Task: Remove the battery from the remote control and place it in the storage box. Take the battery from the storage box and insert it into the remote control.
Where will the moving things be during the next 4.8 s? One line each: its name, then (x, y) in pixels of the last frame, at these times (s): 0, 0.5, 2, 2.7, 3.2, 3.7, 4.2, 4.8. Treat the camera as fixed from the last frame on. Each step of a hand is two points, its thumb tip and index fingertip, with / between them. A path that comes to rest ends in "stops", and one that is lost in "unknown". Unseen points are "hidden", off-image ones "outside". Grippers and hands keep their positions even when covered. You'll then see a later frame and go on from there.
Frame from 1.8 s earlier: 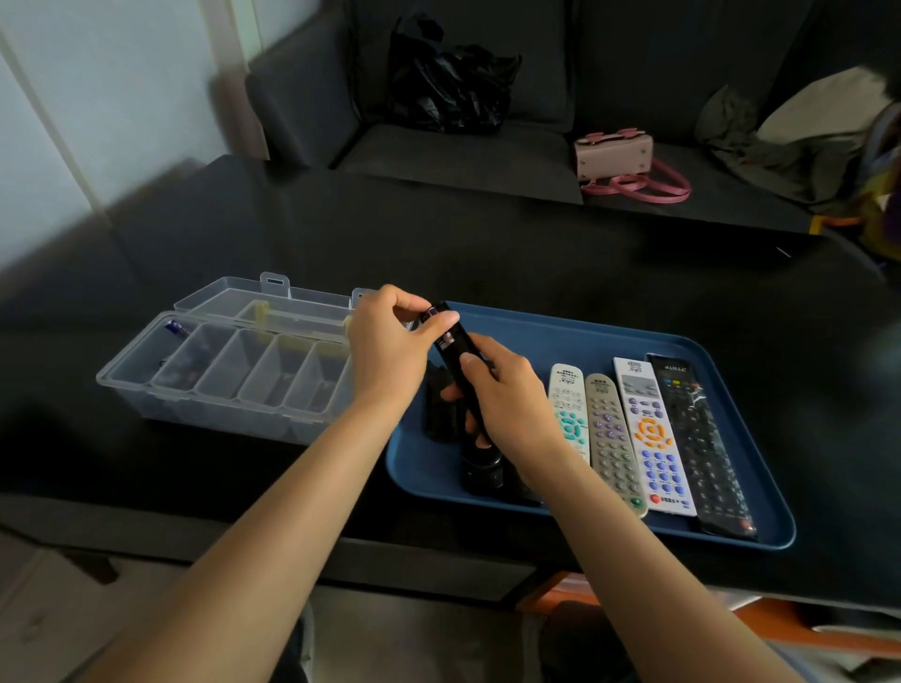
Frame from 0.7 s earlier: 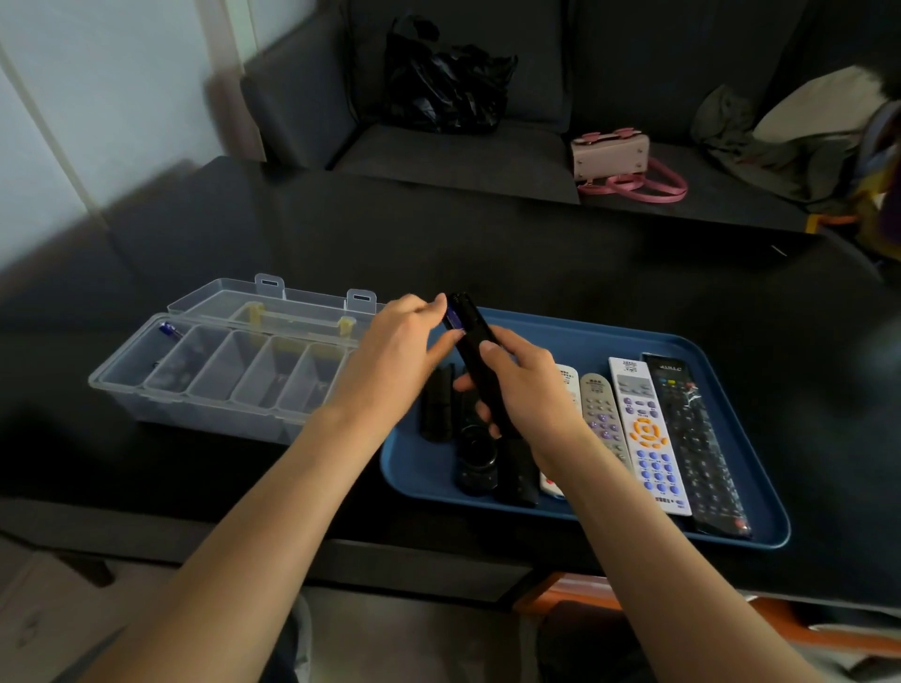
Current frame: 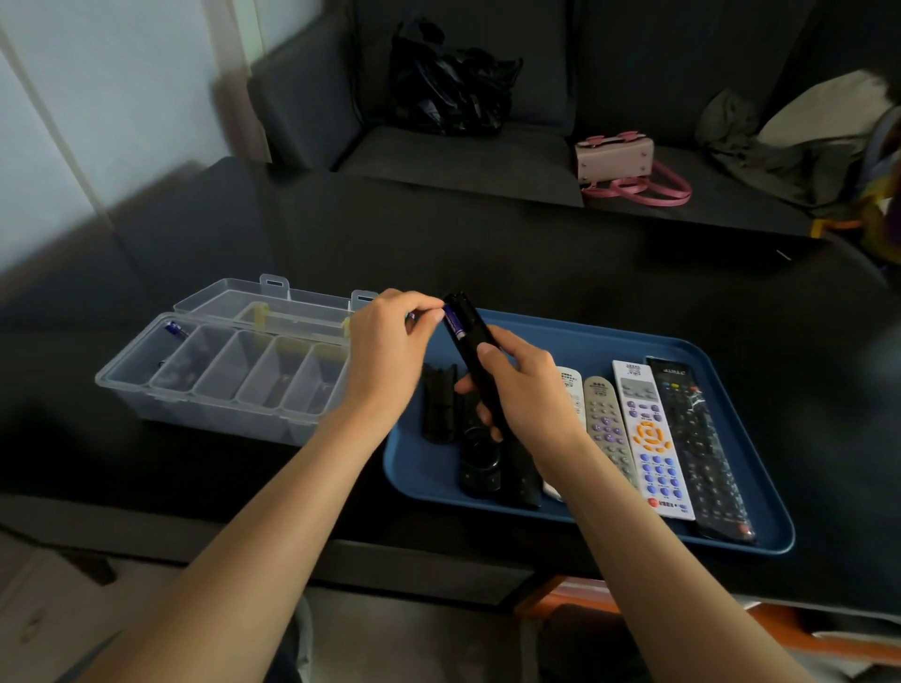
slim black remote control: (480, 363) (472, 366) (452, 364) (258, 336) (277, 326) (394, 338) (427, 346) (431, 369)
purple battery: (455, 321) (445, 331) (401, 311) (265, 327) (176, 337) (158, 359) stops
left hand: (437, 305)/(442, 296) (423, 304)/(430, 305) (403, 289)/(390, 285) (159, 324)/(178, 324) (161, 328)/(169, 319) (326, 366)/(364, 367) (335, 394)/(362, 419) (340, 421)/(349, 425)
right hand: (482, 342)/(460, 323) (473, 348)/(452, 331) (450, 341)/(430, 323) (253, 309)/(239, 290) (271, 300)/(258, 287) (388, 311)/(379, 302) (428, 321)/(408, 313) (433, 343)/(414, 334)

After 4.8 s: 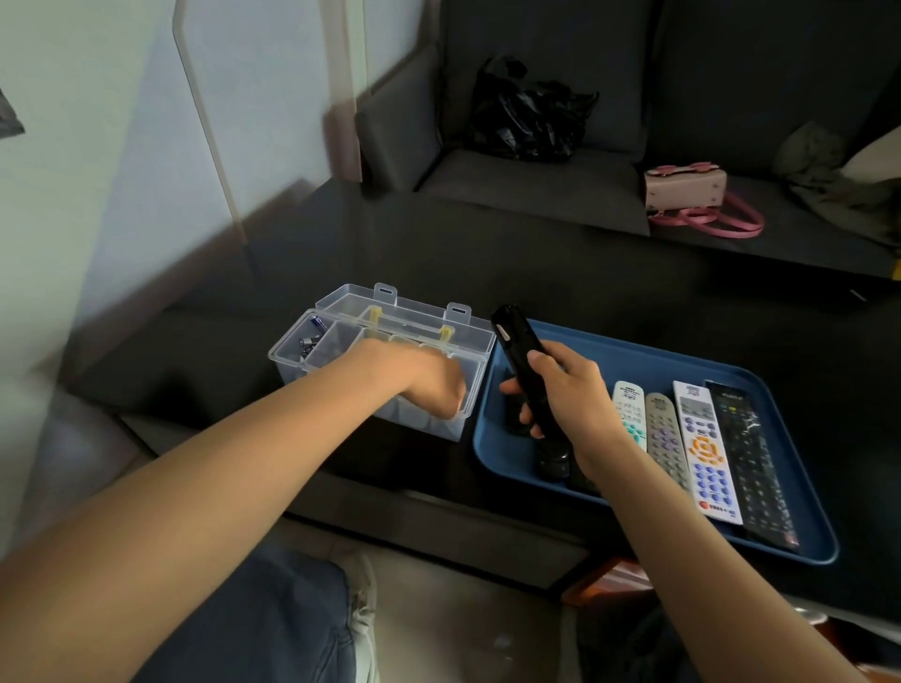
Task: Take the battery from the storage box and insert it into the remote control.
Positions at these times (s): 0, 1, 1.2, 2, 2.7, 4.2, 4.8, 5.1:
slim black remote control: (527, 370) (511, 365) (512, 367) (516, 362) (519, 357) (527, 346) (536, 352) (535, 359)
black and gold battery: hidden (447, 322) (446, 314) (485, 310) (487, 308) hidden (517, 312) (510, 319)
black and gold battery: hidden (442, 333) (433, 332) (455, 316) (456, 318) hidden (467, 313) (481, 320)
left hand: (446, 405)/(448, 410) (437, 312)/(443, 319) (436, 305)/(453, 316) (489, 303)/(484, 297) (493, 307)/(482, 303) (506, 320)/(504, 287) (478, 292)/(470, 296) (481, 290)/(492, 291)
right hand: (531, 351)/(514, 342) (515, 347)/(498, 340) (517, 349)/(500, 345) (517, 344)/(502, 338) (522, 339)/(509, 329) (533, 330)/(511, 322) (541, 334)/(524, 322) (537, 341)/(522, 324)

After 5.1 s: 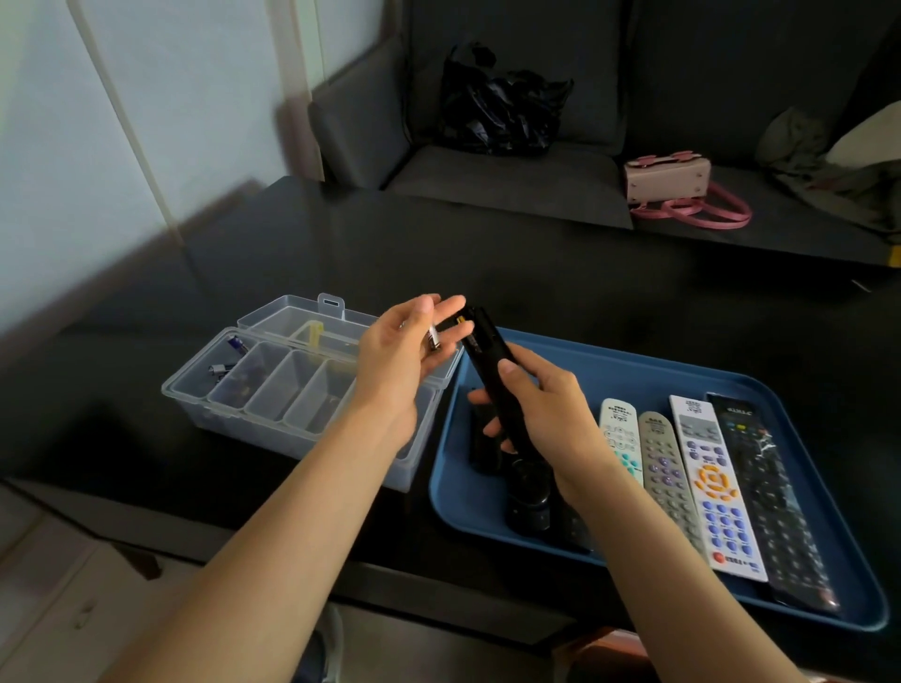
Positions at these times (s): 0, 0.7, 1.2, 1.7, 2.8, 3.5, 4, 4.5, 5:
slim black remote control: (500, 382) (496, 388) (502, 390) (498, 374) (576, 405) (590, 406) (588, 413) (578, 414) (568, 392)
black battery cover: (483, 439) (483, 439) (483, 439) (483, 439) hidden (532, 374) (530, 363) (544, 393) (544, 355)
black and gold battery: (467, 332) hidden hidden (468, 324) (549, 355) (563, 349) hidden hidden hidden
black and gold battery: (431, 335) (451, 326) (470, 332) (481, 322) (562, 354) (575, 349) hidden hidden hidden
left hand: (429, 297)/(443, 299) (474, 320)/(454, 320) (492, 339)/(488, 326) (495, 340)/(477, 301) (496, 418)/(495, 392) (525, 348)/(514, 359) (538, 383)/(541, 335) (534, 401)/(562, 367) (545, 377)/(525, 311)
right hand: (501, 360)/(483, 338) (493, 359)/(473, 350) (505, 354)/(478, 340) (510, 357)/(482, 340) (585, 379)/(562, 364) (596, 385)/(572, 381) (557, 438)/(575, 390) (553, 441)/(562, 399) (567, 380)/(571, 389)

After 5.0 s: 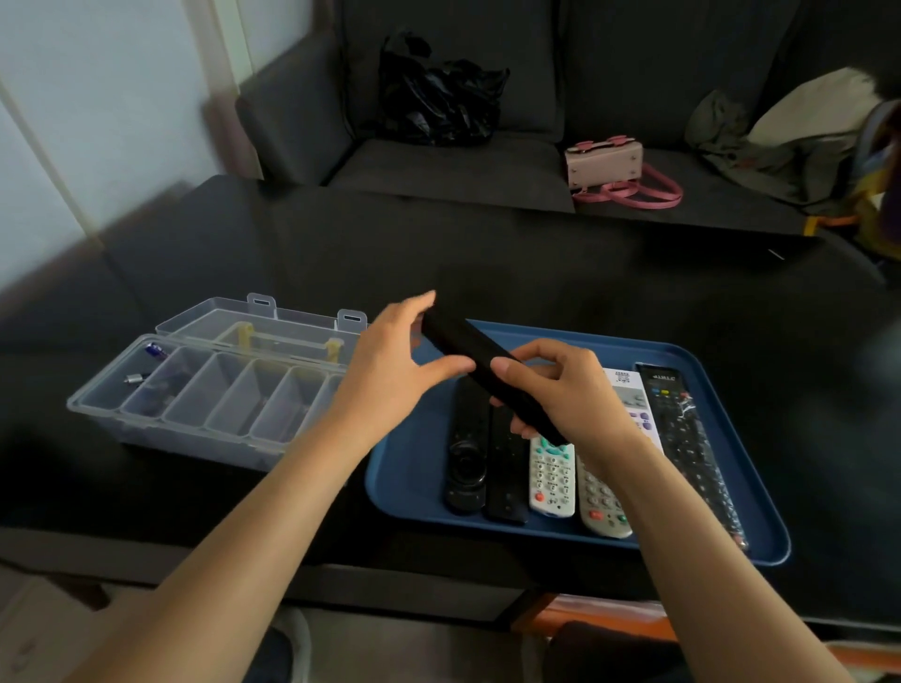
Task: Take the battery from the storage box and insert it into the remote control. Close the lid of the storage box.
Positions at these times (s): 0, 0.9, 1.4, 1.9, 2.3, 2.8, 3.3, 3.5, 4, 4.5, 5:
slim black remote control: (493, 372) (481, 376) (466, 375) (460, 375) (459, 379) (462, 381) (431, 405) (431, 407) (427, 413) (427, 448) hidden
black battery cover: (456, 335) (451, 343) (435, 342) (427, 340) (428, 345) (430, 345) hidden hidden hidden hidden hidden
clear plastic storage box: (232, 391) (232, 391) (232, 391) (232, 391) (232, 391) (232, 391) (232, 391) (230, 392) (231, 392) (241, 391) (248, 375)
left hand: (470, 359)/(448, 295) (458, 331)/(447, 300) (441, 335)/(430, 305) (451, 344)/(420, 310) (455, 347)/(422, 318) (461, 346)/(422, 318) (372, 485)/(370, 344) (343, 477)/(368, 346) (365, 453)/(366, 338) (299, 367)/(299, 320) (262, 322)/(224, 237)
right hand: (489, 360)/(497, 368) (483, 357)/(466, 369) (485, 343)/(449, 366) (484, 365)/(445, 365) (482, 361)/(449, 370) (484, 360)/(450, 368) (429, 405)/(424, 409) (414, 418)/(437, 391) (410, 430)/(431, 405) (370, 353)/(380, 336) (374, 340)/(368, 317)

